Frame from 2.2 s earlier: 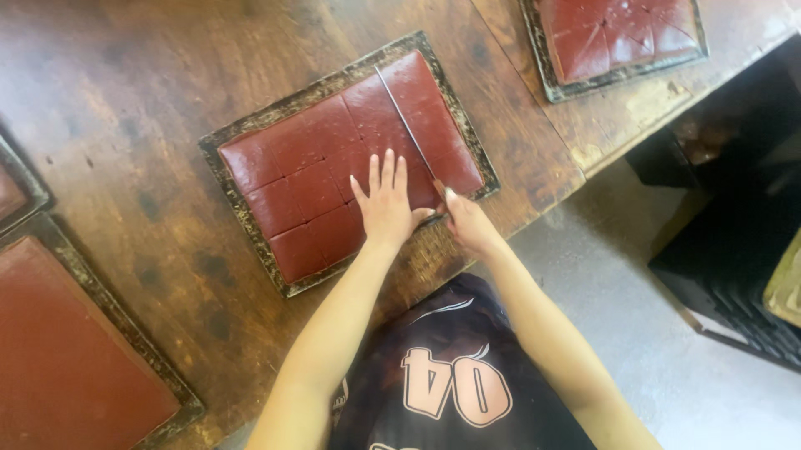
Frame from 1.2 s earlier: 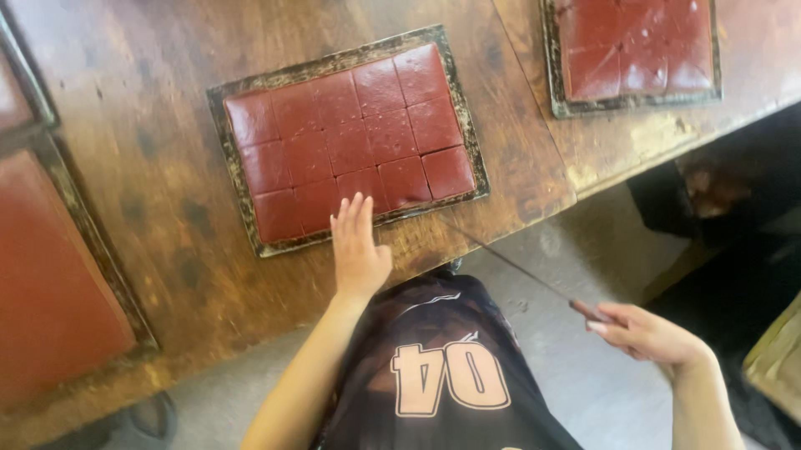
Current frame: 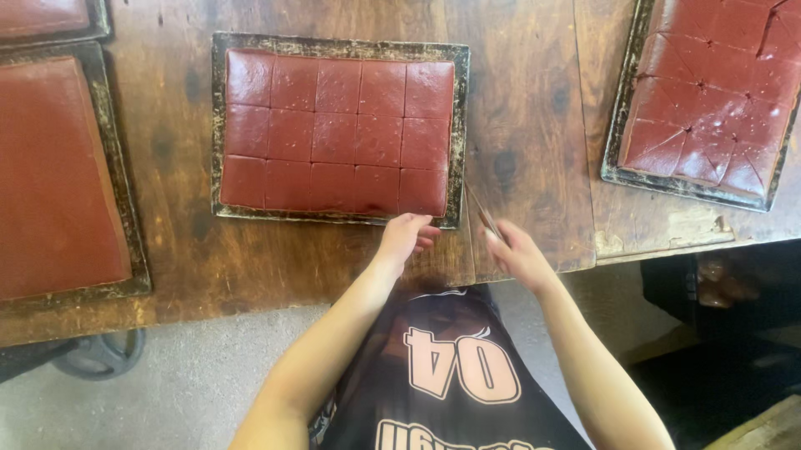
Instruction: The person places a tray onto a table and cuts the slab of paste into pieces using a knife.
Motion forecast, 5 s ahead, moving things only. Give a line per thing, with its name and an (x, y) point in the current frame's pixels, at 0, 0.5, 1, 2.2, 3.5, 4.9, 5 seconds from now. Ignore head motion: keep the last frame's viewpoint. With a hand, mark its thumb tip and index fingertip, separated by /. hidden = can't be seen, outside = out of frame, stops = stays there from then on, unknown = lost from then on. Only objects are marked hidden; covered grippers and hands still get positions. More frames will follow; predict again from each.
long knife with wooden handle: (483, 214) (461, 237) (466, 234) (459, 233) (554, 266) (533, 349) (522, 345)
metal tray with red paste slab: (339, 130) (339, 130) (339, 130) (339, 130) (339, 130) (387, 171) (400, 185)
left hand: (426, 218)/(430, 222) (423, 218)/(427, 221) (420, 203)/(426, 219) (417, 199)/(424, 218) (372, 128)/(377, 114) (328, 275)/(320, 277) (363, 301)/(353, 300)
right hand: (488, 236)/(483, 234) (511, 274)/(500, 295) (518, 275)/(508, 298) (516, 281)/(511, 303) (594, 319)/(558, 336) (515, 431)/(513, 426) (516, 426)/(504, 425)

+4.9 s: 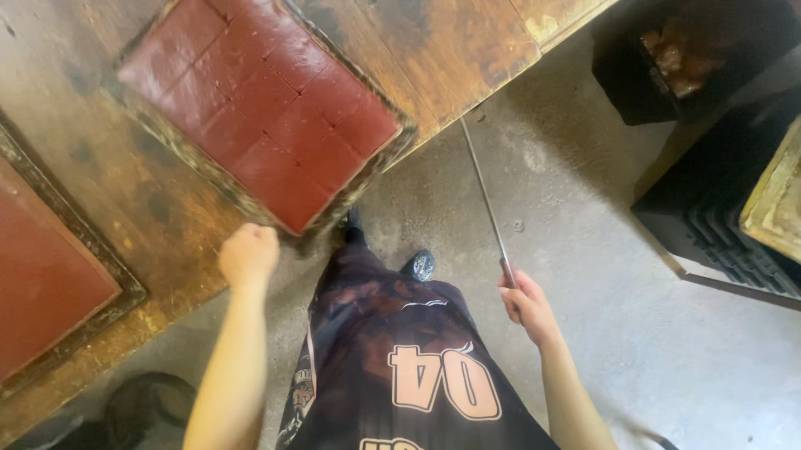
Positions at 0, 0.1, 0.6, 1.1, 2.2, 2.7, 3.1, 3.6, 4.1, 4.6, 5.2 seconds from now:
long knife with wooden handle: (489, 210) (474, 209) (417, 232) (418, 232) (409, 226) (423, 244) (431, 255) (580, 304) (567, 279) (369, 236) (265, 215)
metal tray with red paste slab: (260, 106) (273, 111) (297, 115) (297, 115) (297, 115) (297, 115) (297, 115) (306, 137) (270, 158) (206, 151) (148, 151)
left hand: (263, 228)/(262, 236) (305, 237)/(302, 243) (384, 244)/(374, 245) (390, 226)/(390, 230) (381, 197)/(391, 215) (382, 196)/(386, 218) (379, 197)/(389, 216) (391, 225)/(394, 236) (250, 293)/(252, 302) (216, 276)/(183, 261) (212, 259)/(198, 250)
right hand: (504, 290)/(503, 288) (499, 283)/(491, 289) (466, 287)/(452, 300) (460, 279)/(444, 296) (447, 275)/(440, 295) (467, 302)/(457, 323) (491, 326)/(480, 346) (584, 353)/(561, 361) (564, 353)/(562, 345) (377, 259)/(381, 260) (319, 234)/(326, 258)

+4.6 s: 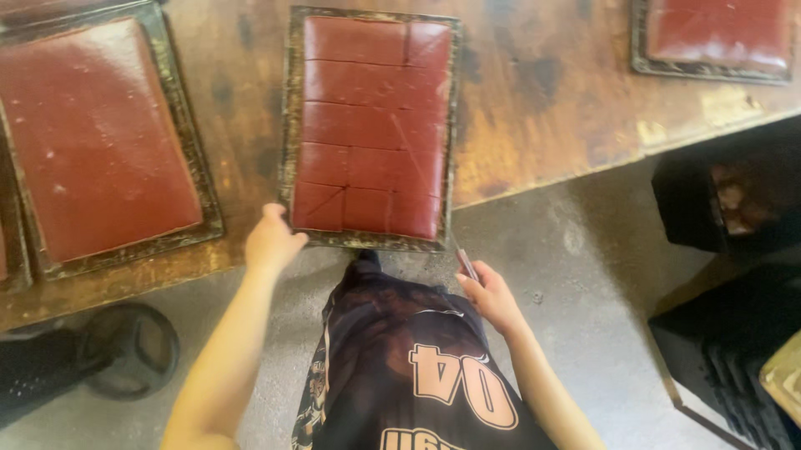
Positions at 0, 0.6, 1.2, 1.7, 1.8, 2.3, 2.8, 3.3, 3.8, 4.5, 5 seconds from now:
long knife with wooden handle: (461, 254) (371, 198) (374, 196) (371, 194) (373, 193) (372, 195) (362, 185) (381, 199) (366, 192) (345, 173) (485, 289)
metal tray with red paste slab: (372, 127) (347, 113) (339, 107) stops
left hand: (304, 236)/(279, 211) (313, 220)/(300, 206) (323, 173)/(306, 148) (330, 175)/(311, 150) (330, 175)/(310, 150) (332, 172)/(312, 148) (337, 176)/(311, 150) (336, 176)/(312, 152) (338, 176)/(312, 145) (372, 220)/(388, 202) (371, 220)/(383, 197)
right hand: (462, 277)/(462, 279) (422, 236)/(415, 259) (425, 234)/(420, 255) (422, 232)/(417, 254) (423, 234)/(420, 255) (421, 232)/(419, 255) (414, 225)/(414, 248) (433, 241)/(434, 264) (414, 228)/(415, 251) (422, 235)/(423, 250) (541, 328)/(530, 349)

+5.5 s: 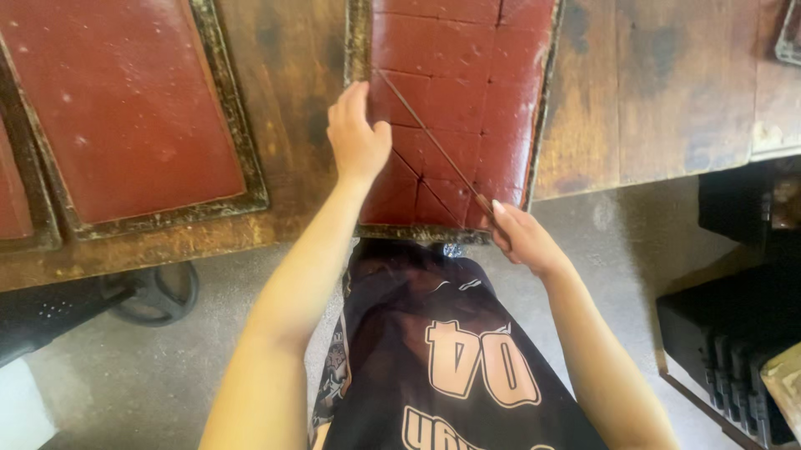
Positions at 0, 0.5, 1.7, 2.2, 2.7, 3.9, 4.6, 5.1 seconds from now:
long knife with wooden handle: (443, 153) (424, 129) (428, 135) (437, 141) (453, 163) (539, 292) (465, 94) (438, 83)
left hand: (373, 121)/(363, 83) (394, 114)/(374, 73) (392, 111)/(365, 79) (390, 111)/(366, 80) (395, 101)/(366, 62) (470, 228)/(494, 206) (453, 147)/(457, 87) (426, 131)/(423, 76)
right hand: (498, 204)/(488, 227) (482, 184)/(475, 207) (486, 183)/(482, 209) (497, 196)/(491, 222) (527, 234)/(518, 254) (597, 351)/(582, 366) (526, 170)/(516, 190) (502, 141)/(496, 167)

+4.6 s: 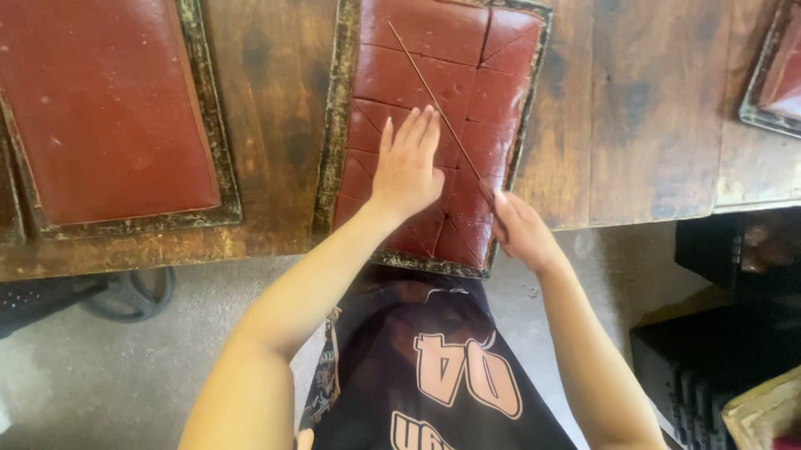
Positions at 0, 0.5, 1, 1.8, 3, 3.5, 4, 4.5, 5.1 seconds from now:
long knife with wooden handle: (446, 120) (420, 108) (423, 100) (453, 147) (528, 268) (553, 290) (441, 74) (428, 66) (419, 50)
left hand: (431, 171)/(436, 115) (407, 153)/(406, 101) (401, 89)/(370, 48) (394, 87)/(367, 48) (478, 241)/(501, 204) (494, 228)/(502, 184) (382, 46)/(362, 2) (390, 32)/outside (386, 31)/outside
right hand: (501, 197)/(492, 215) (479, 167)/(473, 192) (481, 157)/(476, 183) (499, 209)/(499, 219) (545, 278)/(536, 290) (599, 348)/(574, 360) (493, 137)/(481, 164) (481, 122)/(474, 150) (470, 104)/(469, 133)

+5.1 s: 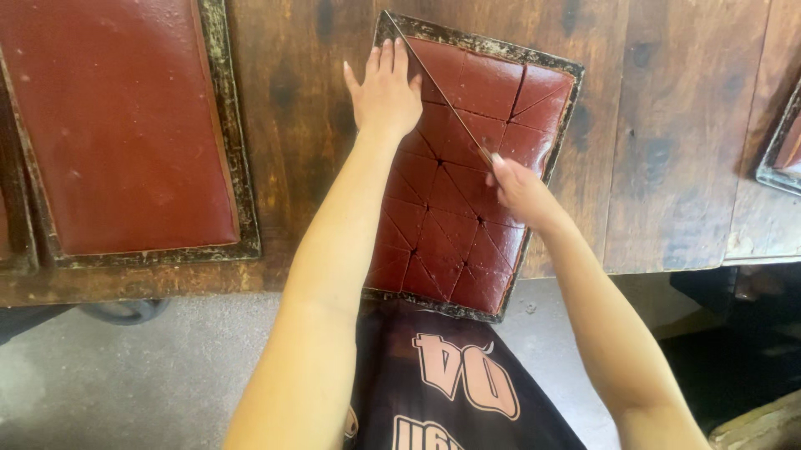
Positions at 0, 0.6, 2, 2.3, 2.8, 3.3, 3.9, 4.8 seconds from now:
long knife with wooden handle: (448, 103) (483, 158) (491, 171) (562, 295) (572, 229) (519, 125) (512, 120) (537, 165)
left hand: (415, 79)/(395, 39) (419, 80)/(401, 42) (534, 271)/(545, 222) (515, 259)/(530, 216) (470, 122)/(488, 77) (462, 68)/(455, 46) (465, 63)/(454, 48) (475, 69)/(460, 40)
right hand: (497, 160)/(493, 186) (530, 218)/(523, 242) (543, 241)/(533, 260) (607, 349)/(591, 353) (609, 302)/(590, 320) (568, 191)/(555, 215) (555, 179)/(544, 205) (579, 224)/(562, 237)

